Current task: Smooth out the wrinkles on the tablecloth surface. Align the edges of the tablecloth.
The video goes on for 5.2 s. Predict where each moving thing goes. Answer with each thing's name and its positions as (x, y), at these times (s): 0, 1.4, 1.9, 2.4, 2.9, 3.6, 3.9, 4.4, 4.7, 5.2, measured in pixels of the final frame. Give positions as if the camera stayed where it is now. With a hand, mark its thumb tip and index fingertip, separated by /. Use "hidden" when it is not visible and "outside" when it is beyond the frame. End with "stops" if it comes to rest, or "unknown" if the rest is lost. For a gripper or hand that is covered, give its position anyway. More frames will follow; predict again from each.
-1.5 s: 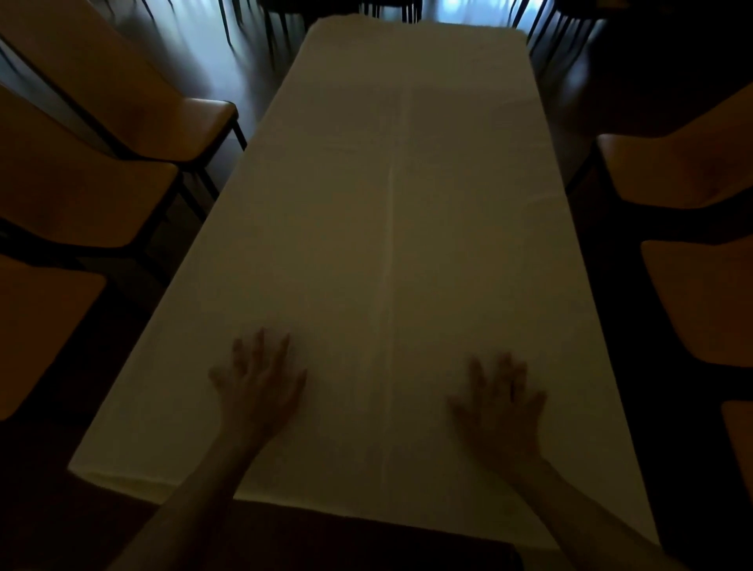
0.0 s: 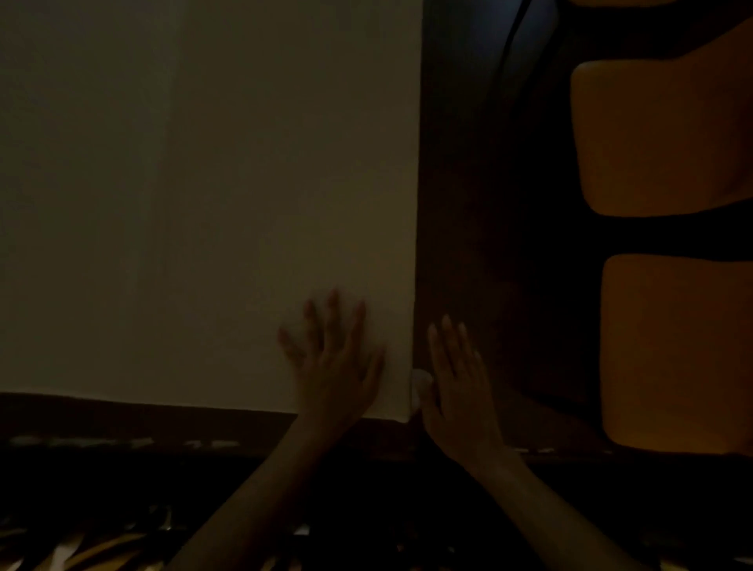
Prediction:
left hand: (379, 353)/(356, 305) outside outside outside outside outside outside outside outside outside
right hand: (419, 372)/(433, 325) (144, 376)/(159, 332) (57, 374)/(90, 329) outside outside outside outside outside/(10, 33) outside/(22, 38) outside

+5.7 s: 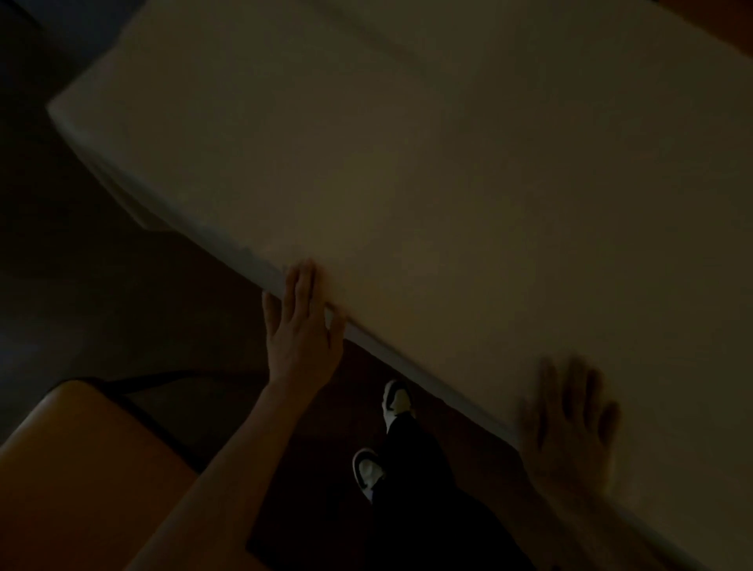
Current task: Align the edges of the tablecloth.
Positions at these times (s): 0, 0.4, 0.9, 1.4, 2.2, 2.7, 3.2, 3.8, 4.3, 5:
left hand: (337, 307)/(313, 267) (234, 240)/(199, 203) (180, 202)/(176, 170) (91, 151)/(84, 122) (27, 106)/(52, 113) (57, 80)/(60, 73) (41, 92)/(65, 108) (108, 116)/(119, 87) (119, 143)/(122, 118) (114, 155)/(111, 126)
right hand: (531, 408)/(553, 369) (390, 295)/(405, 253) (187, 175)/(205, 143) (155, 185)/(166, 143) (122, 181)/(131, 130) (126, 181)/(139, 134) (129, 178)/(140, 130) (137, 189)/(163, 149) (141, 173)/(161, 133) (146, 176)/(166, 144)

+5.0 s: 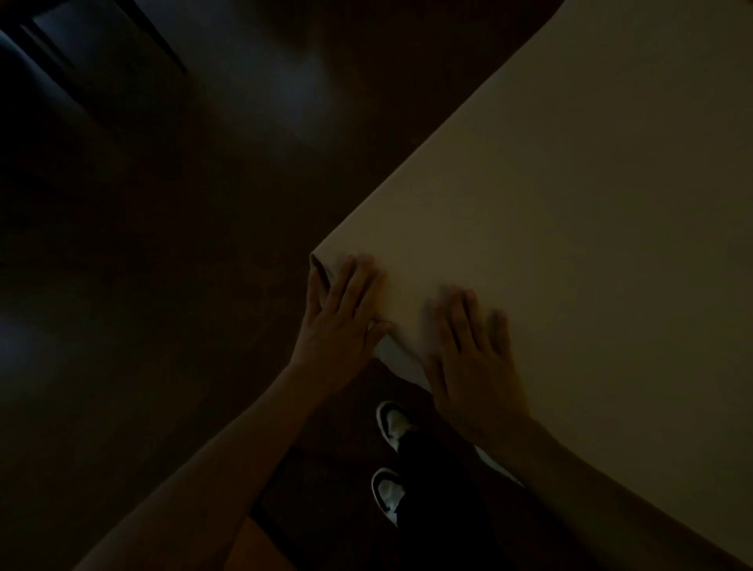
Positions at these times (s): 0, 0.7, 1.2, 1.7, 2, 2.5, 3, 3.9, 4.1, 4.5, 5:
white tablecloth: (588, 247) (588, 247) (588, 247) (588, 247) (588, 247) (588, 247) (588, 247) (649, 204) (645, 219) (637, 238) outside
left hand: (388, 321)/(374, 275) (385, 309)/(394, 261) (344, 279)/(381, 231) (326, 277)/(389, 237) (348, 162)/(387, 141) (539, 85)/(581, 80) (589, 14)/(617, 13) outside (547, 7)/(558, 14) outside/(611, 4) outside
right hand: (426, 354)/(439, 307) (424, 354)/(444, 305) (401, 301)/(448, 260) (384, 261)/(439, 266) (401, 160)/(459, 169) (406, 171)/(455, 192) (554, 14)/(594, 32) outside outside outside (609, 3)/(664, 8)

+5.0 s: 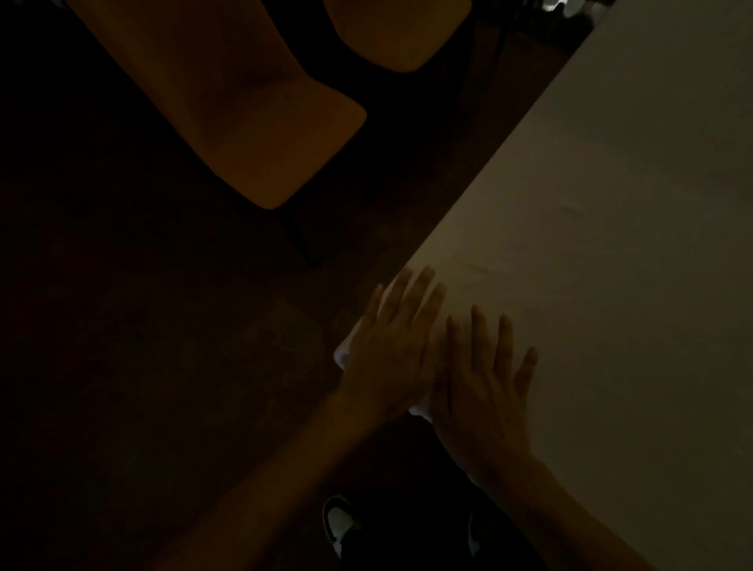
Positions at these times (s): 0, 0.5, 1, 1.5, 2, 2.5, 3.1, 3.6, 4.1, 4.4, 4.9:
left hand: (436, 329)/(434, 283) (393, 307)/(367, 263) (391, 348)/(381, 312) (225, 375)/(203, 303) (290, 197)/(315, 170) (302, 137)/(346, 125) (369, 197)/(437, 185) (395, 203)/(449, 232) (464, 115)/(520, 135) (509, 89)/(535, 121) outside/(612, 17)
right hand: (430, 382)/(458, 324) (436, 370)/(458, 324) (438, 370)/(462, 322) (425, 363)/(462, 319) (378, 344)/(419, 363) (404, 248)/(463, 272) (350, 244)/(410, 267) (377, 252)/(431, 279) (436, 161)/(498, 178) (492, 117)/(506, 160) (518, 88)/(517, 136)

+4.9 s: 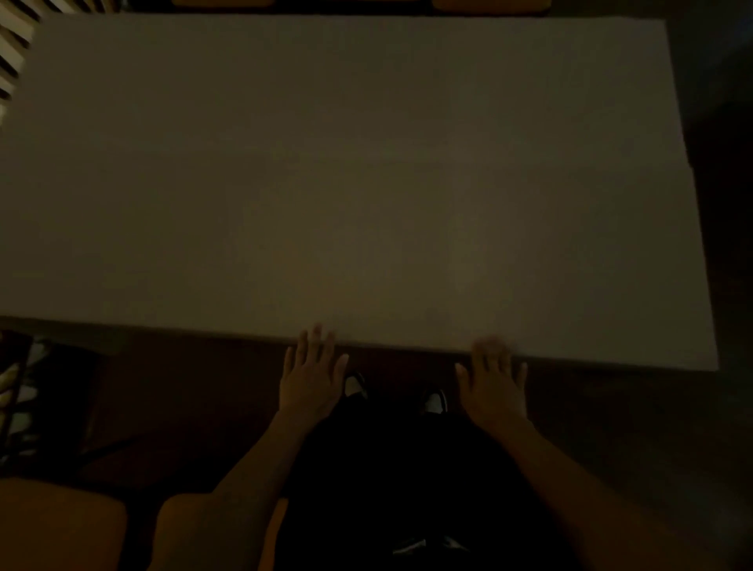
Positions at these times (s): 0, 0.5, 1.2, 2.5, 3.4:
left hand: (343, 356)/(331, 329) (270, 347)/(278, 327) (154, 338)/(161, 314) outside outside
right hand: (462, 365)/(476, 346) (292, 340)/(311, 323) (221, 341)/(244, 313) (9, 322)/(37, 291) outside/(9, 314)

